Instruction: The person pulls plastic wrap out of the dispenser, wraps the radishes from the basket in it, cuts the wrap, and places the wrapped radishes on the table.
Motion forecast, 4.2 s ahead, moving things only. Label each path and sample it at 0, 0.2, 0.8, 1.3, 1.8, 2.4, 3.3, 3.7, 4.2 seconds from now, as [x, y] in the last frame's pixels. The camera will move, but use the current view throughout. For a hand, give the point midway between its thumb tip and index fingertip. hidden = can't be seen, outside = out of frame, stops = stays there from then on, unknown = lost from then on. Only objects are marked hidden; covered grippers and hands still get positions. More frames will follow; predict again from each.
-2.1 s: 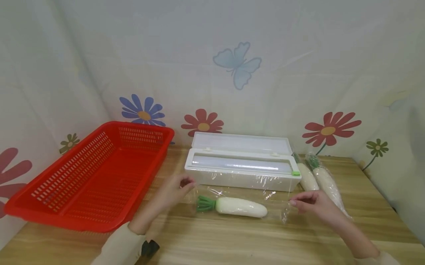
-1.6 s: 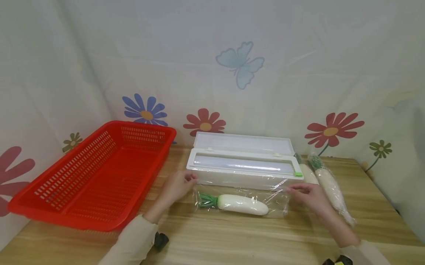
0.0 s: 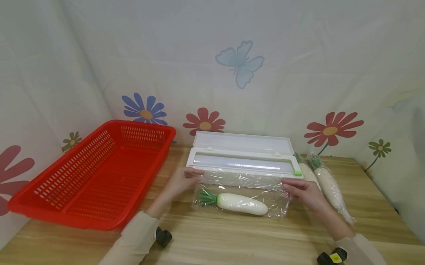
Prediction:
left hand: [200, 175] [198, 175] [228, 160] [277, 166] [294, 170] [294, 171] [249, 169] [213, 165] [194, 163]
right hand: [275, 182] [278, 183] [293, 171] stops

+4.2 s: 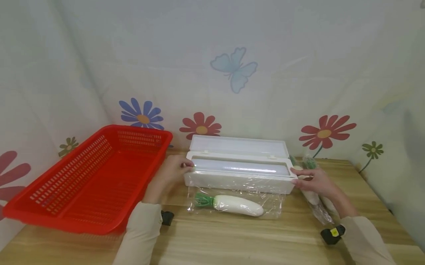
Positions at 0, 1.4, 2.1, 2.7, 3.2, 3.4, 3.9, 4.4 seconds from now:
white radish with green top: [231, 205] [231, 205] [229, 208] [229, 210] [229, 215] [228, 215] [229, 215] [229, 211]
clear plastic wrap sheet: [237, 197] [233, 202] [232, 201] [232, 205] [231, 213] [231, 215] [233, 220] [232, 210]
left hand: [191, 167] [189, 184] [189, 195] [186, 192] [189, 197] [191, 204] [189, 210] [190, 202]
right hand: [287, 174] [273, 190] [273, 200] [277, 199] [276, 202] [273, 206] [271, 218] [271, 212]

